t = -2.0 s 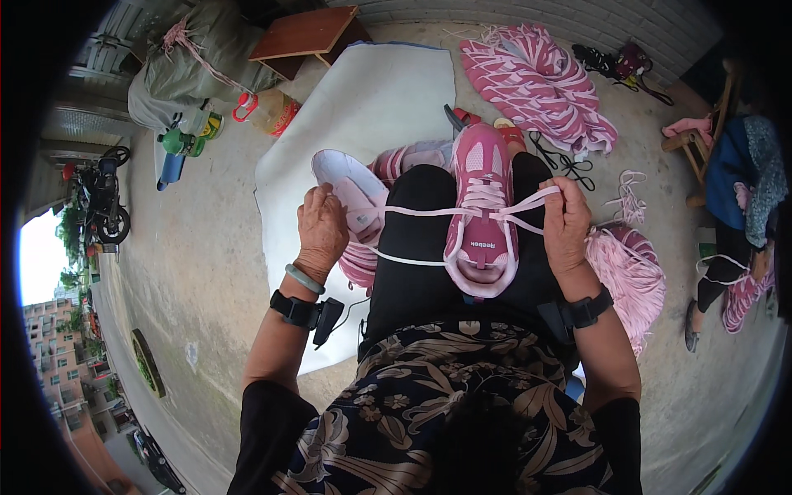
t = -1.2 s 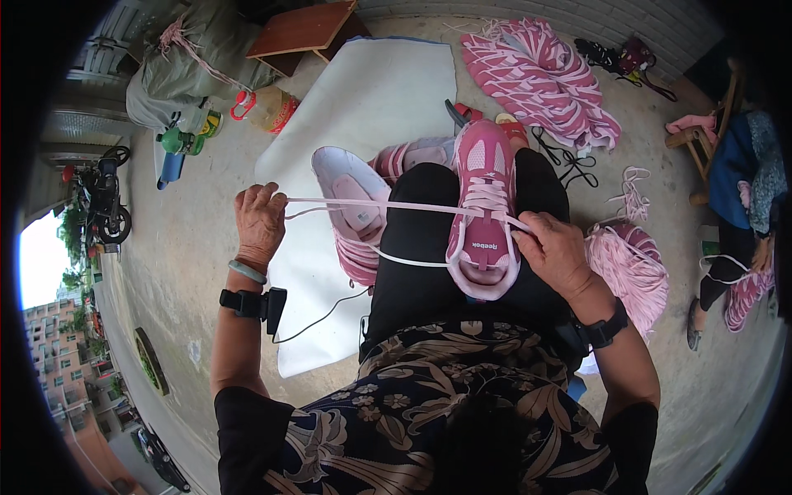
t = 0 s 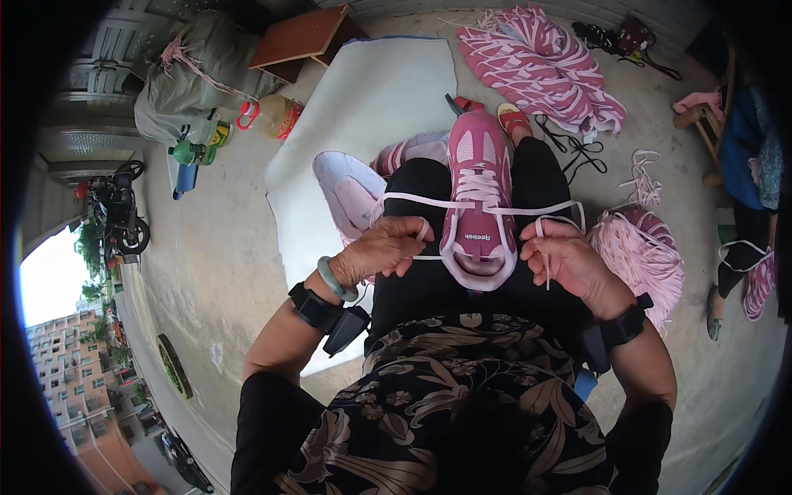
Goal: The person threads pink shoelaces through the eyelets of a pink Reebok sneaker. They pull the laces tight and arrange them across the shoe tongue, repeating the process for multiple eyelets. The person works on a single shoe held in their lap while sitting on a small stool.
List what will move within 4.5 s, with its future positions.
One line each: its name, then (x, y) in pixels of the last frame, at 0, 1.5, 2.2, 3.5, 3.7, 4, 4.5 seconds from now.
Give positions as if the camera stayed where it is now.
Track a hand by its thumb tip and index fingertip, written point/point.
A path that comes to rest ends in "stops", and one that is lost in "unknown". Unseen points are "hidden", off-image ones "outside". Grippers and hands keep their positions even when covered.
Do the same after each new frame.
left hand: (416, 246)/(420, 247) (439, 205)/(442, 214) (438, 206)/(440, 219) (467, 208)/(463, 210) (465, 206)/(461, 212) (454, 206)/(450, 213) (432, 186)/(428, 167)
right hand: (543, 229)/(534, 237) (511, 206)/(511, 206) (507, 206)/(514, 203) (486, 218)/(478, 212) (480, 213)/(476, 211) (492, 211)/(492, 214) (612, 285)/(612, 283)

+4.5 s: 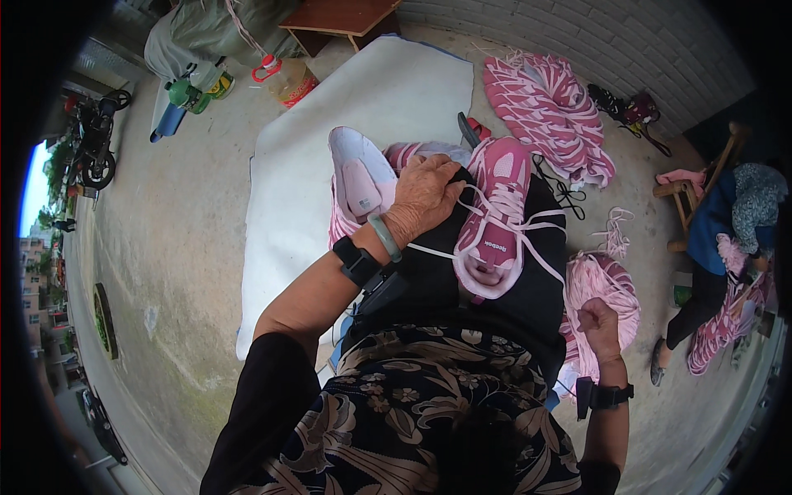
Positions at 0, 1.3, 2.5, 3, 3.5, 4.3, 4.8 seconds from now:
left hand: (458, 187)/(459, 168) (490, 204)/(485, 200) (386, 224)/(386, 218) (250, 221)/(247, 217) (207, 205)/(215, 202) (224, 260)/(217, 250) (210, 202)/(208, 199)
right hand: (585, 313)/(586, 312) (558, 304)/(565, 289) (515, 260)/(529, 234) (525, 251)/(526, 243) (521, 221)/(517, 221) (548, 279)/(551, 270) (681, 298)/(678, 288)

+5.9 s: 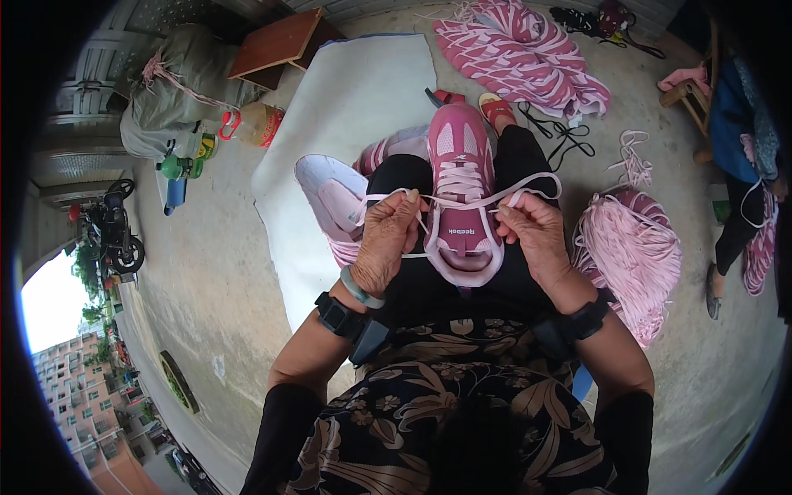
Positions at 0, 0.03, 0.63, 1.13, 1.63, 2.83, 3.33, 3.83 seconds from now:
pink Reebok sneaker: (462, 196) (462, 196) (462, 196) (467, 196) (475, 191) (471, 193) (473, 181) (465, 187)
pink shoelace: (462, 198) (461, 198) (462, 198) (463, 198) (470, 194) (474, 196) (452, 181) (467, 185)
left hand: (414, 195)/(425, 211) (413, 196)/(424, 211) (420, 206)/(425, 209) (430, 196)/(427, 198) (438, 197)/(433, 192) (457, 203)/(433, 185) (466, 217)/(462, 206) (452, 223)/(451, 197)
right hand: (504, 209)/(500, 209) (503, 209)/(500, 210) (497, 213)/(499, 213) (490, 232)/(505, 214) (517, 219)/(519, 205) (508, 224)/(517, 226) (471, 204)/(477, 195) (523, 220)/(533, 218)

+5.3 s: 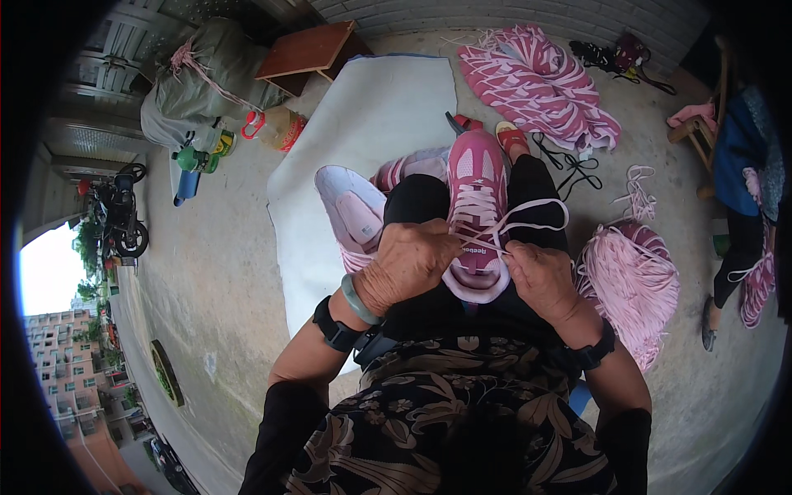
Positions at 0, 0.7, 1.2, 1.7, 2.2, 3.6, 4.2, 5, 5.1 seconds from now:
left hand: (453, 250)/(456, 248) (433, 217)/(425, 232) (452, 240)/(454, 236) (433, 220)/(435, 207) (444, 227)/(449, 214) (321, 261)/(319, 265) (308, 190)/(323, 197) (339, 227)/(329, 229) (344, 233)/(333, 233)
right hand: (513, 260)/(512, 250) (544, 262)/(542, 256) (577, 290)/(578, 280) (574, 292)/(572, 281) (565, 296)/(571, 278) (611, 288)/(607, 278) (563, 262)/(561, 274) (511, 230)/(511, 229) (510, 230)/(511, 229)

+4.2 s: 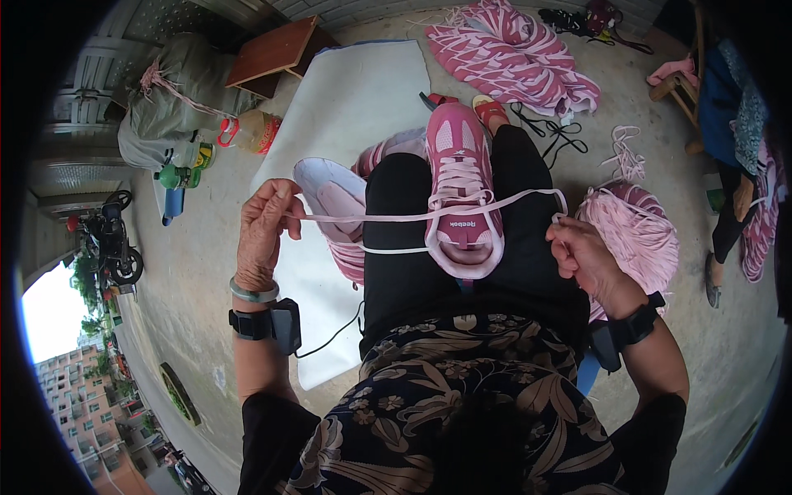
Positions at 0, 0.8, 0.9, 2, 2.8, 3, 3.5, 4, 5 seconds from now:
left hand: (282, 185)/(300, 191) (322, 220)/(312, 224) (328, 225)/(317, 227) (437, 201)/(433, 204) (440, 206)/(434, 194) (441, 199)/(433, 185) (424, 185)/(428, 190) (454, 214)/(448, 209) (387, 268)/(389, 263)
right hand: (556, 226)/(555, 239) (497, 200)/(497, 198) (496, 200)/(497, 199) (465, 234)/(461, 234) (466, 222)/(459, 220) (464, 221)/(457, 218) (482, 238)/(474, 239) (530, 243)/(534, 226) (521, 193)/(525, 163)

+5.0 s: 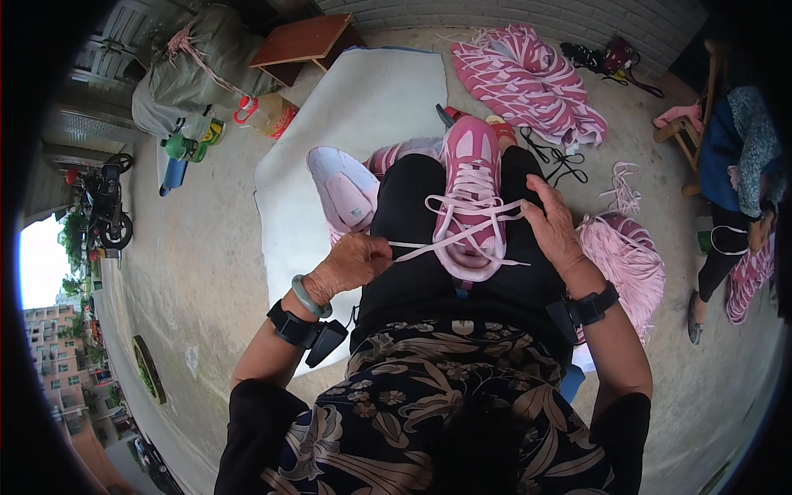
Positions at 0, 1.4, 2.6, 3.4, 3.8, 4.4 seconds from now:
left hand: (388, 260)/(390, 256) (436, 166)/(432, 163) (430, 181)/(433, 184) (353, 183)/(360, 189) (339, 193)/(344, 199) (335, 207)/(323, 211)
right hand: (524, 206)/(530, 179) (535, 181)/(535, 173) (518, 224)/(508, 211) (499, 216)/(498, 211) (519, 209)/(521, 206) (498, 242)/(515, 231)

